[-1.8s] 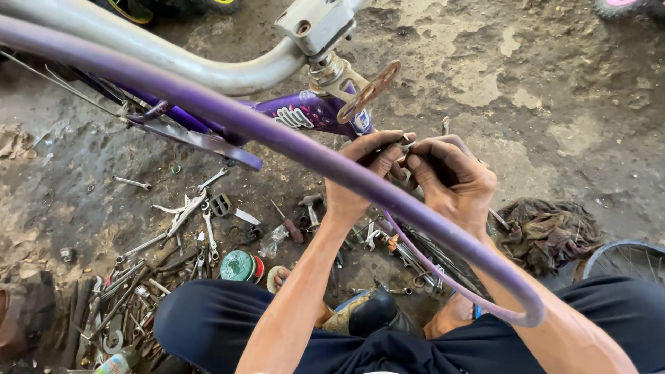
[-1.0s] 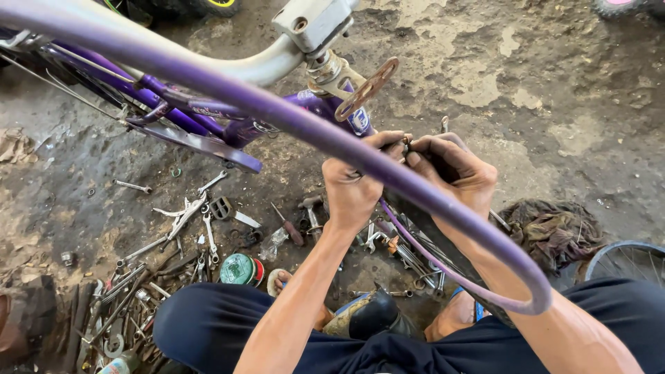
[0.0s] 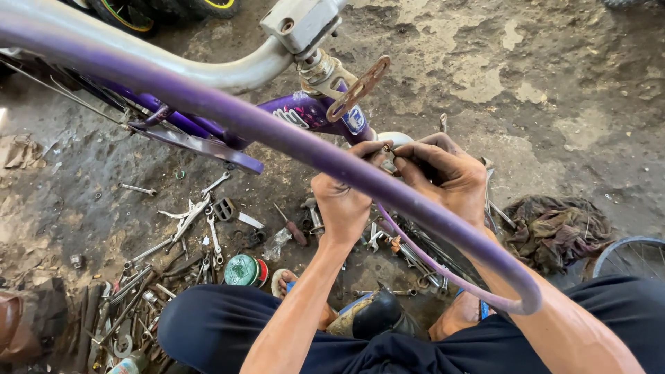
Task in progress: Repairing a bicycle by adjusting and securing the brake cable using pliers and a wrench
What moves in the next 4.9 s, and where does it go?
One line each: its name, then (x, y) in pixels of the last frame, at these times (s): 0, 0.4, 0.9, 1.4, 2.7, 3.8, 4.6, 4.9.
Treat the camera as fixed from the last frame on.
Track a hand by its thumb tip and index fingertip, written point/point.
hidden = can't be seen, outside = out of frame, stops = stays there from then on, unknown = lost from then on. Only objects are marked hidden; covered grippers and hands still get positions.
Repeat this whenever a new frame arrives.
purple brake cable: (416, 203) (416, 197) (415, 208) (416, 200) (454, 179) (457, 216) (474, 207) (474, 207)
small cable clamp bolt: (390, 149) (390, 149) (388, 151) (388, 151) hidden (400, 160) hidden hidden
left hand: (386, 164)/(380, 149) (384, 159)/(382, 154) (387, 162)/(381, 155) (388, 162)/(384, 159) (388, 160)/(386, 168) (396, 172)/(394, 147) (371, 207)/(358, 169) (371, 205)/(358, 169)
right hand: (398, 162)/(398, 153) (395, 161)/(397, 155) (395, 165)/(395, 157) (395, 165)/(395, 158) (405, 174)/(405, 164) (402, 165)/(414, 155) (408, 158)/(414, 141) (406, 162)/(405, 149)

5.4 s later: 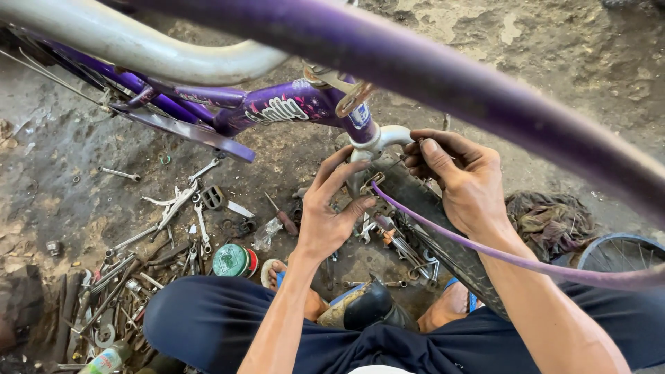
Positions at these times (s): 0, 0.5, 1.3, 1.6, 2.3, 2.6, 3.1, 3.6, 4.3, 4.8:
purple brake cable: (509, 112) (507, 117) (497, 129) (503, 84) (492, 126) (498, 82) (484, 159) (493, 113) (489, 125) (486, 165)
small cable clamp bolt: (420, 141) (422, 144) (424, 150) (426, 153) (418, 160) (417, 165) (419, 160) (420, 155) (422, 140) (418, 139)
metal brake caliper: (376, 181) (376, 182) (372, 185) (370, 185) (366, 189) (366, 190) (363, 190) (365, 187) (420, 162) (421, 172)
left hand: (377, 197)/(368, 161) (381, 193)/(379, 173) (386, 182)/(392, 169) (386, 181)/(393, 170) (388, 177)/(388, 172) (390, 178)/(390, 173) (386, 178)/(385, 174) (388, 173)/(386, 167) (395, 175)/(393, 165) (399, 180)/(395, 161)
right hand: (426, 142)/(419, 135) (433, 146)/(423, 137) (429, 146)/(429, 137) (434, 145)/(429, 152) (423, 156)/(422, 161) (425, 160)/(423, 157) (447, 171)/(447, 160) (424, 153)/(423, 141) (425, 148)/(437, 133) (438, 144)/(432, 135)

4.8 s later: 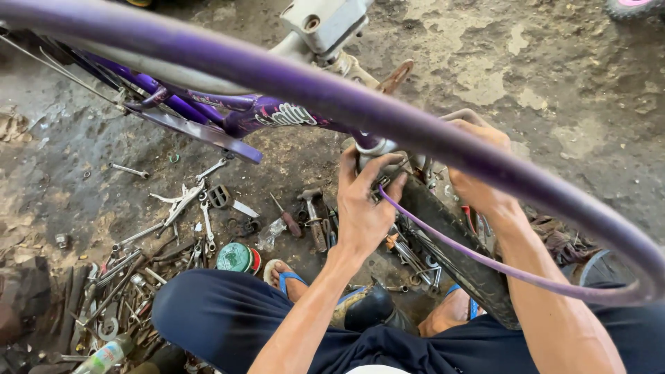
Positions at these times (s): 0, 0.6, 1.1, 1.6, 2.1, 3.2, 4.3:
purple brake cable: (488, 164) (490, 106) (543, 15) (459, 56) (481, 19) (530, 19) (507, 19)
small cable clamp bolt: (423, 139) (418, 138) (408, 130) (411, 126) stops
metal brake caliper: (426, 169) (425, 162) (425, 156) (423, 146) stops
left hand: (404, 177)/(400, 158) (390, 186)/(395, 169) (399, 155)/(407, 133) (404, 154)/(413, 127) (409, 152)/(414, 125) (404, 150)/(412, 126) (406, 149)/(416, 132)
right hand: (442, 144)/(436, 135) (425, 140)/(426, 135) (415, 127)/(417, 125) (415, 119)/(415, 119) (415, 119)/(419, 118) (419, 117)/(420, 124) (413, 114)/(417, 119)

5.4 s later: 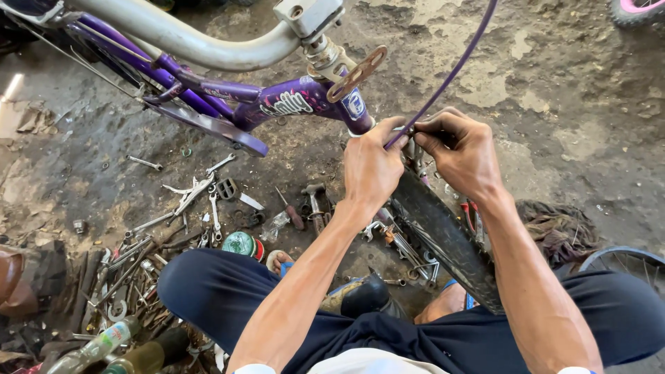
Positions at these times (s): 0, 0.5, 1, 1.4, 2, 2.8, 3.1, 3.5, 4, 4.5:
purple bicycle: (316, 98) (316, 98) (316, 98) (316, 98) (316, 98) (316, 98) (314, 105) (316, 96) (303, 104) (309, 100)
purple brake cable: (484, 23) (484, 19) (491, 54) (436, 95) (468, 56) (499, 40) (482, 60) (377, 72) (288, 146) (332, 174)
small cable clamp bolt: (412, 131) (411, 127) (406, 130) (407, 131) (404, 129) (408, 129) (409, 135) (401, 134) (384, 135) (390, 137)
left hand: (402, 142)/(405, 122) (404, 139)/(409, 128) (397, 161)/(399, 125) (393, 167)/(396, 132) (397, 158)/(407, 126) (397, 149)/(410, 130) (396, 154)/(408, 135) (390, 153)/(404, 134) (378, 152)/(386, 133) (384, 151)/(391, 132)
right hand: (412, 140)/(418, 134) (411, 123)/(414, 122) (411, 118)/(409, 124) (412, 121)/(413, 130) (413, 117)/(412, 122) (413, 123)/(416, 125) (418, 130)/(423, 128) (481, 171)/(477, 171) (445, 239)/(444, 235) (445, 240)/(445, 232)

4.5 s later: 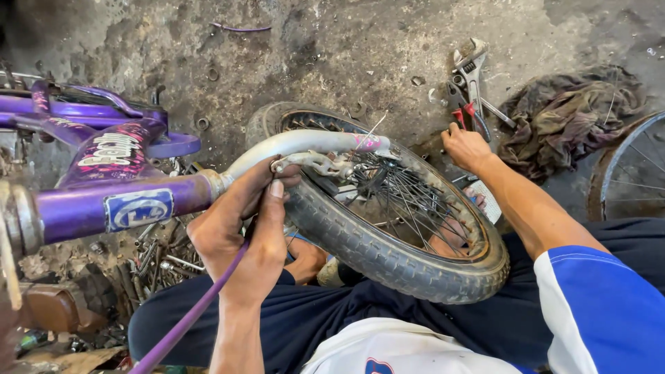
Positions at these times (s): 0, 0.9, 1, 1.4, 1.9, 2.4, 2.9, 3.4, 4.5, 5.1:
purple bicycle: (114, 187) (57, 250) (40, 272) (1, 295) (56, 279) (102, 222) (93, 212) (83, 248) (92, 268) (88, 264)
purple brake cable: (187, 320) (257, 35) (285, 19) (364, 10) (333, 72) outside (211, 365) outside hidden hidden
small cable clamp bolt: (276, 166) (266, 179) (262, 184) (262, 180) (272, 183) (281, 185) (278, 186) (278, 198) hidden hidden
metal brake caliper: (317, 164) (291, 203) (290, 213) (289, 225) (276, 208) (314, 188) (311, 186) (310, 203) (312, 246) (306, 239)
left hand: (278, 191)/(274, 160) (264, 209)/(260, 180) (260, 215)/(257, 185) (257, 222)/(254, 191) (257, 218)/(259, 198) (278, 213)/(273, 181) (279, 214)/(275, 182) (276, 231)/(274, 198) (270, 306)/(276, 274) unknown
right hand: (455, 148)/(452, 138) (333, 151)/(318, 138) (305, 172)/(287, 160) (288, 178)/(273, 167) (385, 96)/(380, 87) (440, 156)/(443, 142) (455, 142)/(456, 140) outside (349, 116)/(348, 118) (299, 71)/(297, 65)

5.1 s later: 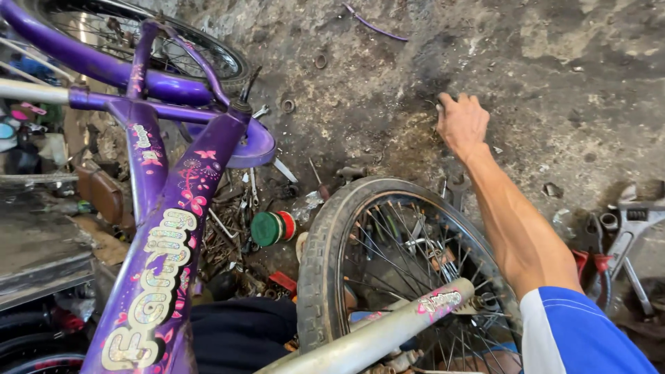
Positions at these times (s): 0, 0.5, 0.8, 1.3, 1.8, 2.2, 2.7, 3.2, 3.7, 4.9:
purple bicycle: (162, 252) (160, 265) (195, 263) (242, 267) (292, 270) (263, 227) (249, 208) (249, 196) (248, 213) (227, 240)
purple brake cable: hidden hidden outside (147, 311) hidden outside outside outside outside outside
small cable clamp bolt: hidden hidden hidden (377, 316) (371, 306) (366, 318) (376, 313) (375, 326) (390, 334) (399, 337)
metal brake caliper: (363, 334) (367, 345) (389, 327) (402, 366) (373, 340) (372, 343) (386, 344) (399, 344) (411, 342) (395, 365)
small metal nut: (439, 106) (432, 142) (424, 179) (392, 331) (379, 309) (369, 326) (363, 341) (357, 358) (376, 370) (404, 340)
right hand: (440, 108)/(441, 100) (483, 199)/(488, 190) (558, 192)/(557, 190) (411, 328)/(396, 333) (388, 309)/(385, 309) (393, 338)/(375, 344) (404, 331)/(383, 324) (360, 348)/(350, 365) (379, 355)/outside (407, 337)/(417, 365)

